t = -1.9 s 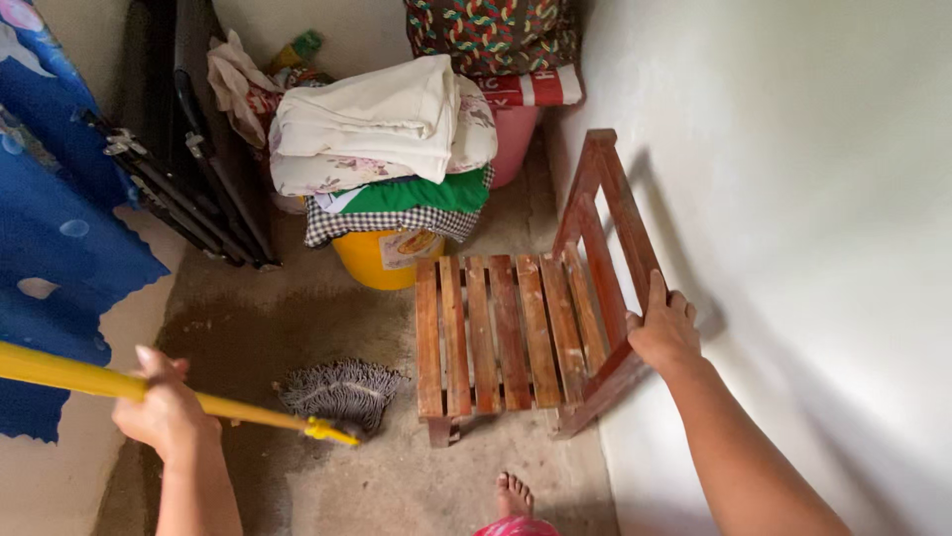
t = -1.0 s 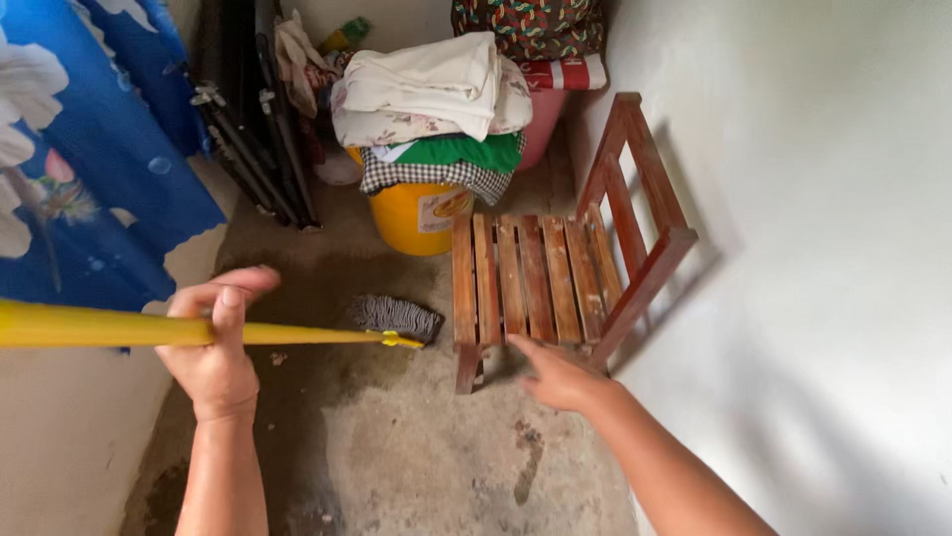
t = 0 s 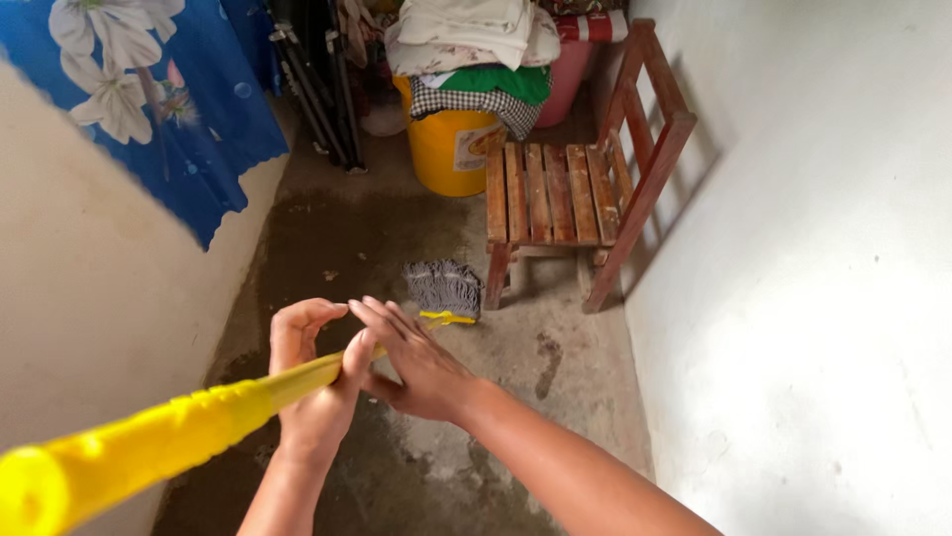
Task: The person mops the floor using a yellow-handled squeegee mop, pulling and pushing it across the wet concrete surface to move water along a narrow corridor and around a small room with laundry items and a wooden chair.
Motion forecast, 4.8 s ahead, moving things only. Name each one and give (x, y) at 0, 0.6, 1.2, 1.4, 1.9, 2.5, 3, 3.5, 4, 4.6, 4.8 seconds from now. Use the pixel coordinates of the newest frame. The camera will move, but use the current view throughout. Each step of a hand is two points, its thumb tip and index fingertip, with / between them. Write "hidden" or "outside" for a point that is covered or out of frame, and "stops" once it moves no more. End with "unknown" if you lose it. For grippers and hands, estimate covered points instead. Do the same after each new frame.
yellow-handled mop: (320, 372) (245, 481) (309, 424) (306, 410) (374, 306) (393, 302) (392, 304) (365, 329) (298, 422) outside outside
left hand: (370, 337)/(332, 312) outside outside (213, 519)/outside (317, 380)/(317, 389) (360, 374)/(352, 390) (365, 381)/(362, 387) (326, 388)/(325, 408) outside outside outside
right hand: (365, 383)/(358, 306) (185, 521)/(188, 512) (285, 453)/(312, 453) (272, 437)/(305, 444) (351, 356)/(363, 363) (369, 349)/(378, 342) (367, 338)/(380, 347) (348, 353)/(351, 361) (285, 466)/(295, 456) outside outside

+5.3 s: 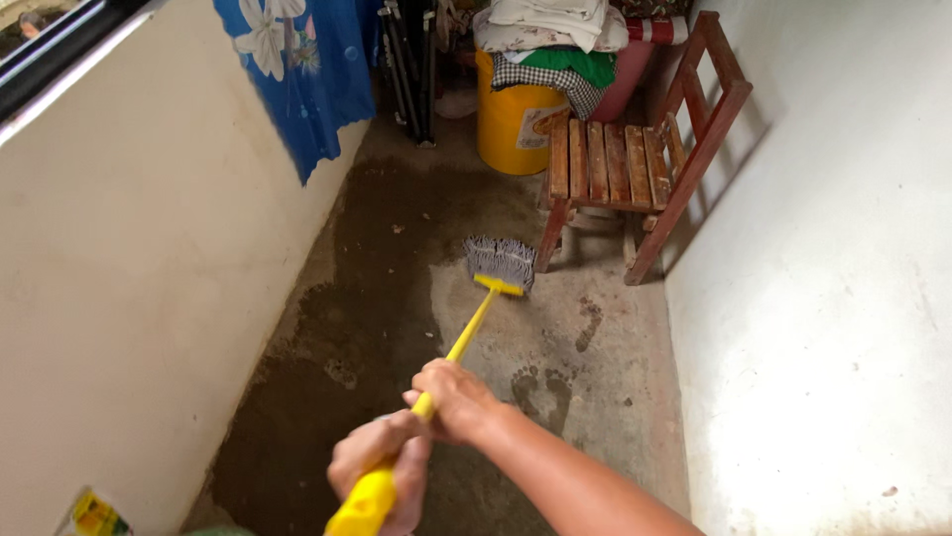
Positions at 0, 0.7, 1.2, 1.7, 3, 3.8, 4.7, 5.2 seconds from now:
yellow-handled mop: (454, 354) (519, 392) (527, 416) (534, 427) (634, 435) (618, 347) (712, 355) (691, 391)
left hand: (416, 427)/(415, 441) (515, 493)/(511, 511) outside outside outside (786, 489)/(780, 471) (870, 443)/(869, 439) (857, 462)/(861, 480)
right hand: (414, 402)/(430, 404) (475, 433)/(485, 435) (467, 467)/(485, 464) (467, 473)/(479, 463) (658, 494)/(671, 466) (641, 405)/(650, 381) (707, 418)/(700, 405) (680, 444)/(701, 448)

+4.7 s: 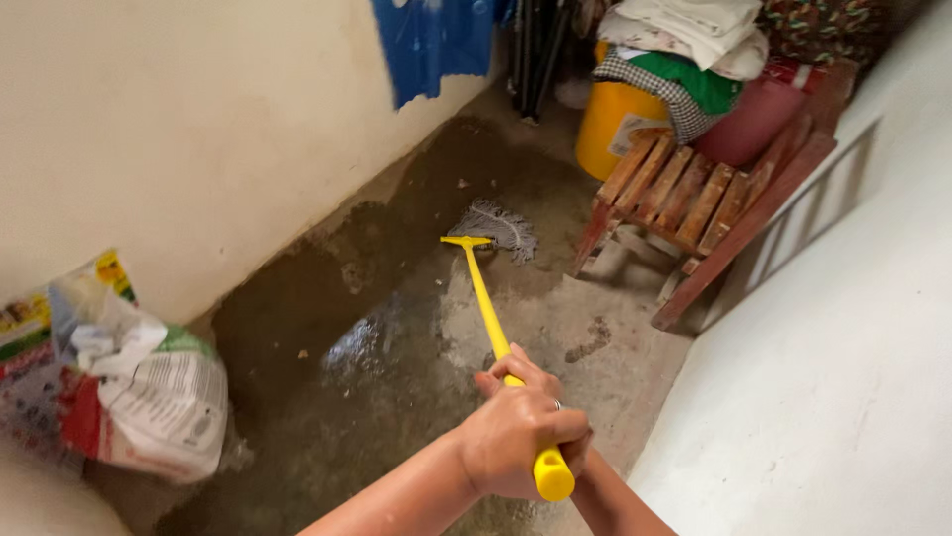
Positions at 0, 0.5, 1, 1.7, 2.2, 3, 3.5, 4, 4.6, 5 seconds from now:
yellow-handled mop: (494, 331) (419, 333) (364, 237) (363, 271) (348, 289) (256, 231) (129, 319) (68, 340) (67, 274) (160, 231)
left hand: (570, 463)/(562, 454) (508, 450)/(486, 458) (394, 320)/(380, 314) (432, 357)/(417, 352) (398, 405)/(380, 401) (248, 310)/(232, 310) (94, 420)/(60, 440) outside outside (32, 337)/(5, 342)
right hand: (477, 392)/(482, 381) (408, 384)/(429, 399) (360, 297)/(367, 300) (373, 338)/(388, 337) (358, 369)/(364, 361) (270, 299)/(267, 288) (129, 416)/(129, 393) (75, 443)/(57, 414) (82, 351)/(33, 347) (182, 289)/(152, 284)

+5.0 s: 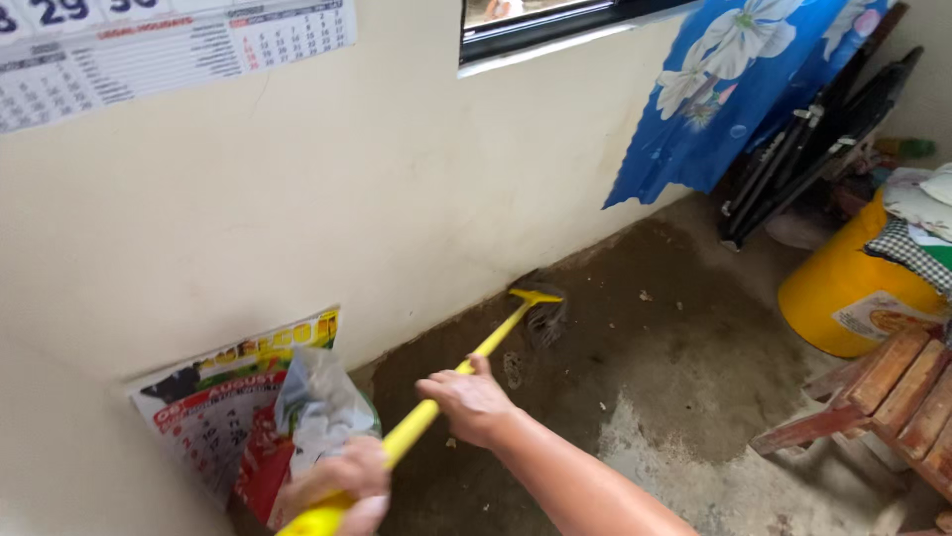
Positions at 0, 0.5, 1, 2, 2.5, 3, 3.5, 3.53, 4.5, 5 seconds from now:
yellow-handled mop: (469, 365) (500, 329) (479, 334) (524, 289) (592, 245) (639, 216) (634, 227) (635, 224) (656, 227) (665, 238)
left hand: (377, 498)/(359, 502) (448, 422)/(459, 369) (422, 428)/(421, 421) (448, 378)/(463, 343) (535, 305)/(544, 283) (601, 271)/(599, 258) (579, 290)/(588, 275) (581, 284)/(591, 268) (609, 286)/(612, 269) (589, 290)/(598, 251)
right hand: (449, 410)/(425, 396) (459, 376)/(476, 351) (459, 362)/(462, 347) (500, 329)/(513, 336) (578, 328)/(581, 336) (672, 291)/(702, 279) (644, 246)/(667, 236) (647, 245)/(670, 236) (622, 264)/(635, 230) (596, 244)/(607, 261)

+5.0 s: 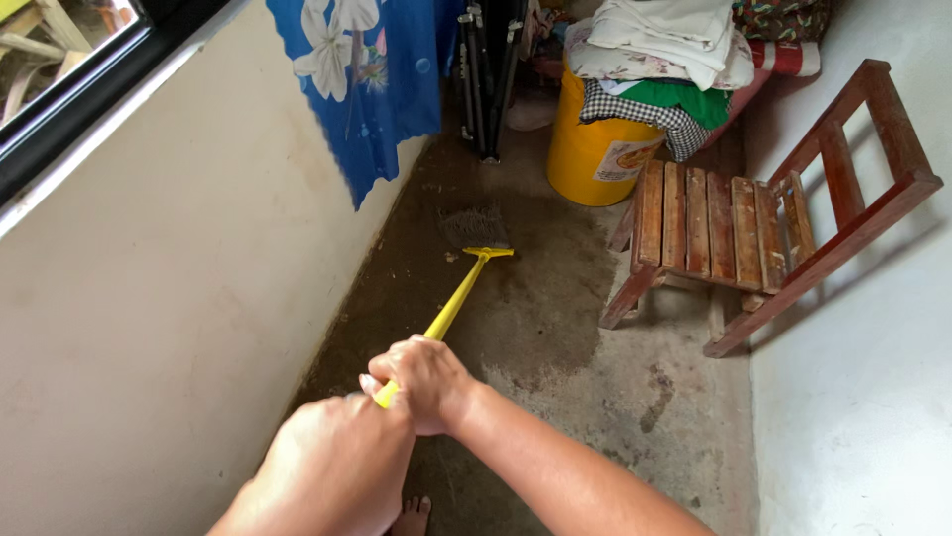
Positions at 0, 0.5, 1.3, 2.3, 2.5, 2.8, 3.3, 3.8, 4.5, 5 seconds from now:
yellow-handled mop: (442, 320) (475, 268) (482, 213) (468, 272) (474, 258) (476, 275) (497, 258) (496, 241) (484, 260) (487, 268)
left hand: (390, 489)/(370, 410) (451, 369)/(449, 349) (451, 311)/(447, 293) (415, 378)/(411, 337) (429, 340)/(422, 317) (445, 342)/(448, 351) (487, 344)/(474, 319) (477, 336)/(465, 303) (458, 367)/(452, 342) (450, 373)/(445, 335)
right hand: (369, 381)/(396, 390) (445, 338)/(446, 328) (463, 282)/(446, 243) (522, 360)/(521, 309) (532, 366)/(526, 307) (539, 366)/(534, 297) (556, 362)/(555, 302) (565, 348)/(573, 296) (559, 364)/(561, 311) (546, 368)/(541, 310)

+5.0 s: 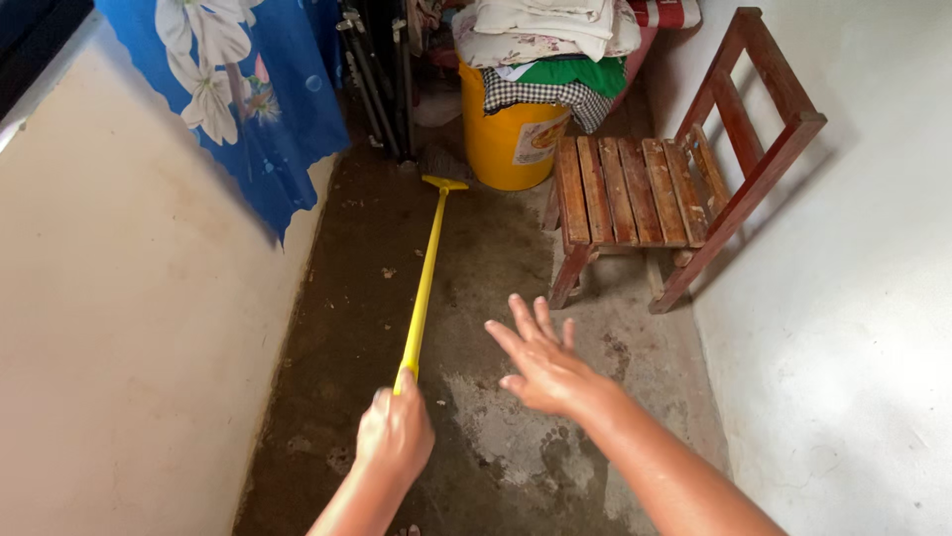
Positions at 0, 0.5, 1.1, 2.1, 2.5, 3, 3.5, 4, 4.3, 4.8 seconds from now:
yellow-handled mop: (425, 284) (418, 236) (475, 351) outside outside outside outside outside outside outside
left hand: (409, 410)/(395, 369) (407, 329)/(394, 308) (477, 497)/(455, 469) outside unknown
right hand: (509, 384)/(491, 321) (546, 410)/(535, 345) (441, 462)/(456, 434) outside outside outside outside outside outside outside

